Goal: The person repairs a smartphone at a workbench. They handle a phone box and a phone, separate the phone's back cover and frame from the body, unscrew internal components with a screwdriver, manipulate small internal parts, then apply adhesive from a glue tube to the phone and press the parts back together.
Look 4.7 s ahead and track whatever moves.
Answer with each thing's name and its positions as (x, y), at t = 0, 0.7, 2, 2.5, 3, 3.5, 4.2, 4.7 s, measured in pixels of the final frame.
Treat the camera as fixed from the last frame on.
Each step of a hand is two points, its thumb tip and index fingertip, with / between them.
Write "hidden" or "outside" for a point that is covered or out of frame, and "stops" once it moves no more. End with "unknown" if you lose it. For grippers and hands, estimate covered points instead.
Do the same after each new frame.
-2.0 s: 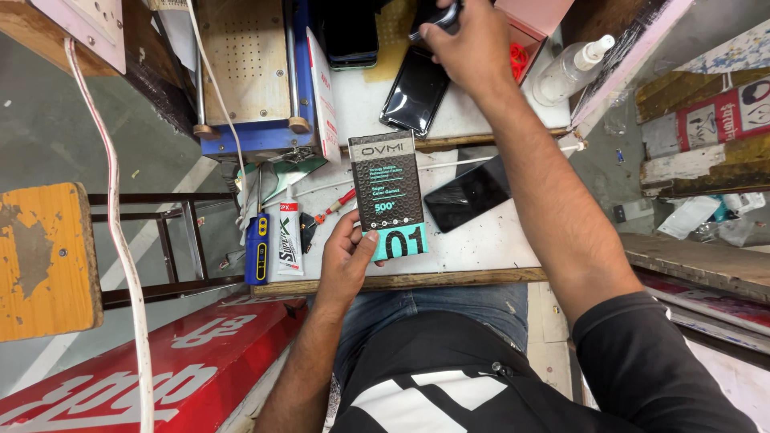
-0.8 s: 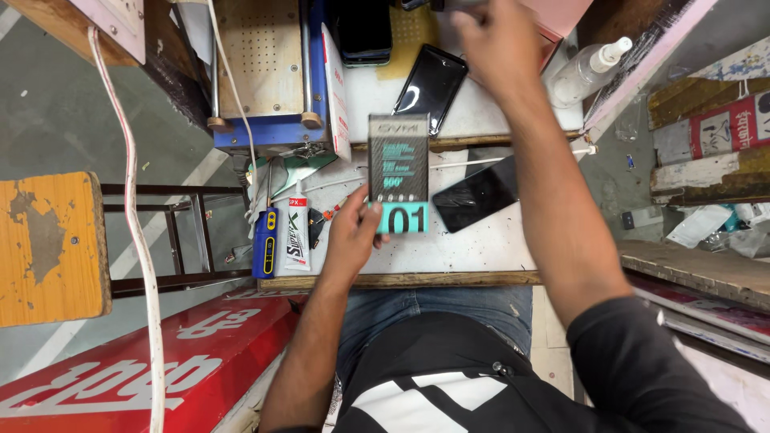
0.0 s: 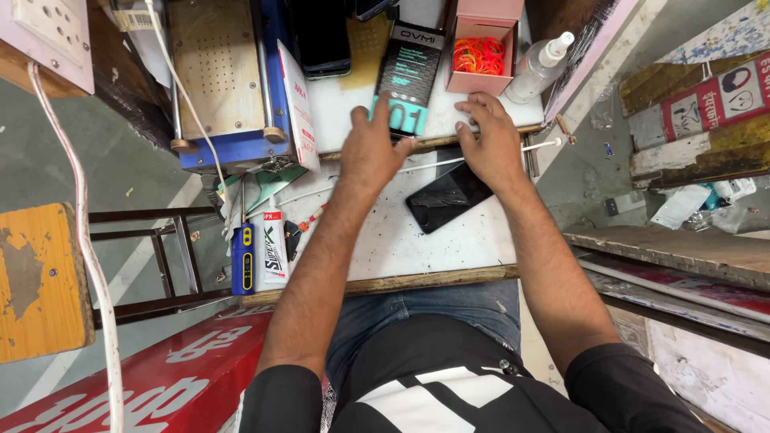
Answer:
glossy black phone display panel: (402, 136) (415, 95) stops
black smartphone with cracked screen: (449, 196) (449, 196) (449, 196) (453, 189) (458, 189) (371, 119) stops
blue phone back cover: hidden hidden (411, 205) (407, 275) (396, 258) stops
phone body with silver inner frame: (374, 6) (374, 6) (398, 195) (407, 258) (403, 244) (405, 243) (398, 214) (424, 194)
left hand: (416, 136)/(384, 80) (379, 78)/(349, 34) (393, 247)/(389, 209) (388, 300)/(399, 265) (374, 278)/(394, 247) (379, 278)/(393, 247) (369, 211)/(372, 201) (372, 222)/(354, 191)
right hand: (449, 115)/(450, 92) (511, 158)/(507, 145) (491, 212)/(480, 204) (487, 213)/(463, 184) (481, 211)/(458, 179) (387, 153)/(379, 112) (421, 199)/(408, 192) (463, 195)/(447, 189)

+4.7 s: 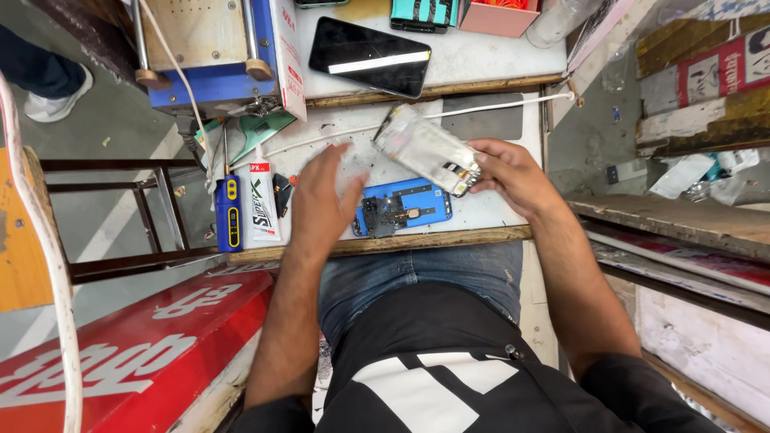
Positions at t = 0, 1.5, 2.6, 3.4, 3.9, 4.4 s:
blue phone back cover: (402, 207) (402, 207) (393, 206) (360, 188) (345, 173) (346, 167)
phone body with silver inner frame: (427, 149) (515, 130) (515, 133) (513, 131) (515, 132) (508, 133)
black motherboard cover plate: (380, 213) (380, 213) hidden (350, 208) (335, 194) (335, 194)
left hand: (369, 177)/(350, 141) (468, 185)/(467, 180) (395, 231)/(395, 188) (368, 218)/(341, 182) (409, 187)/(408, 178) (359, 172)/(352, 160)
right hand: (471, 151)/(453, 144) (546, 162)/(534, 148) stops

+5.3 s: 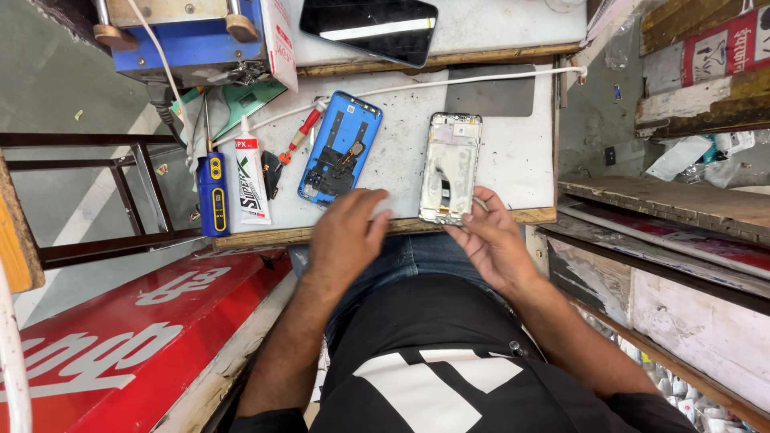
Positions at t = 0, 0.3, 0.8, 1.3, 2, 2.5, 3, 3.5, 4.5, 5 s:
phone body with silver inner frame: (450, 168) (441, 163) (441, 144) stops
small black speaker module: hidden hidden hidden hidden hidden (362, 198) (399, 199) (426, 193) stops
left hand: (385, 212)/(380, 191) (416, 218)/(408, 190) (342, 187)/(331, 171) (345, 176)/(336, 171) (337, 192)/(339, 187) (370, 210)/(358, 201) (396, 206)/(390, 185) (418, 195)/(412, 171) (411, 191)/(407, 182) (414, 183)/(400, 185)
right hand: (466, 215)/(466, 187) (467, 206)/(463, 174) (467, 189)/(461, 174) (475, 194)/(466, 183) (341, 156)/(346, 158) (354, 179)/(344, 144) (444, 188)/(434, 164) (451, 200)/(450, 184) (446, 199)/(447, 189) (440, 201)/(447, 190)

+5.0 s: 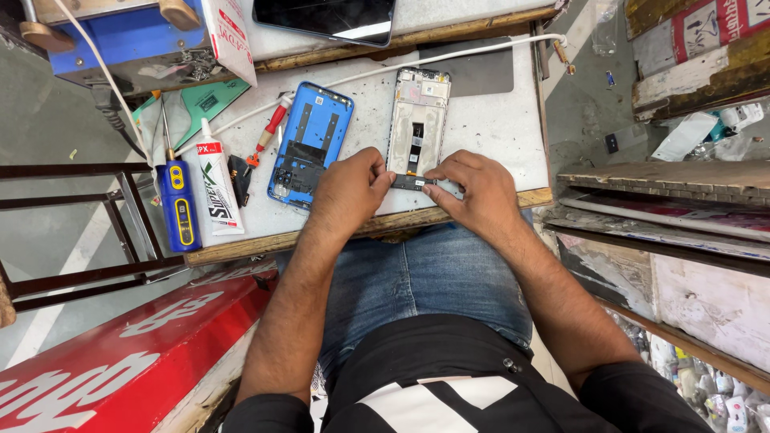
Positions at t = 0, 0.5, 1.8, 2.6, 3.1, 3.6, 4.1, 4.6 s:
left hand: (395, 175)/(380, 178) (408, 182)/(381, 164) (392, 180)/(395, 167) (402, 189)/(398, 174) stops
right hand: (426, 191)/(432, 179) (426, 193)/(434, 178) (434, 183)/(429, 155) (427, 186)/(430, 158) (432, 191)/(428, 151) stops

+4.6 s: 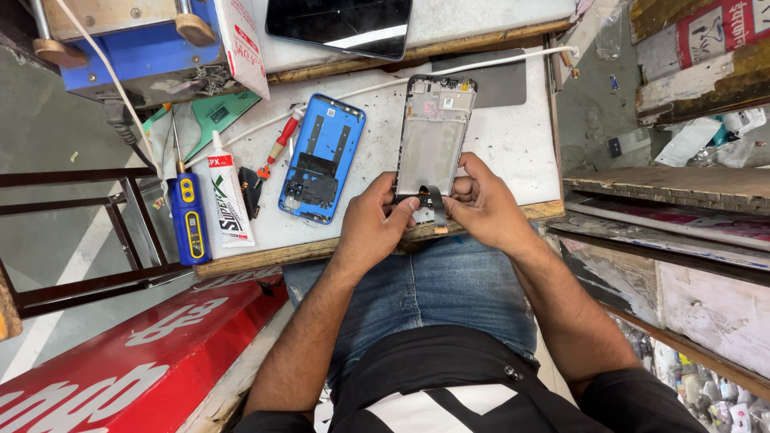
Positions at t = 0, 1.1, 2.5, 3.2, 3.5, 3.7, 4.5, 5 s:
phone body with silver inner frame: (434, 141) (422, 144) (406, 152) stops
red precision screwdriver: (282, 140) (282, 140) (282, 140) (284, 137) (287, 134) (258, 132) (289, 158) (298, 176)
left hand: (415, 202)/(409, 186) (415, 197)/(401, 174) (266, 209)/(258, 199) (277, 150)/(264, 133) (280, 157)/(271, 135) (263, 157)/(249, 138) (307, 160)/(252, 140) (320, 180)/(260, 156)
right hand: (441, 199)/(439, 163) (433, 207)/(437, 153) (509, 163)/(503, 153) (532, 181)/(524, 175) (530, 184)/(523, 176) (518, 189)/(508, 182) (416, 227)/(411, 210) (428, 219)/(418, 208)

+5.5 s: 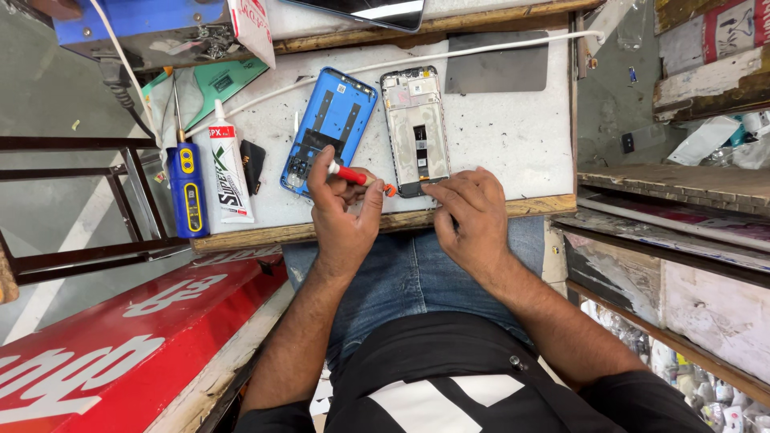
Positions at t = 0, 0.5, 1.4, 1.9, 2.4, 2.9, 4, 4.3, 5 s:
red precision screwdriver: (360, 178) (366, 185) (406, 207) (406, 204) (406, 200) (407, 197) (280, 137) (294, 128) (355, 173)
left hand: (378, 185)/(331, 149) (382, 189)/(343, 161) (413, 214)/(426, 207) (406, 205)/(422, 183) (397, 206)/(414, 184) (406, 204)/(420, 180) (298, 138)/(248, 118) (307, 129)/(260, 105) (364, 175)/(323, 139)

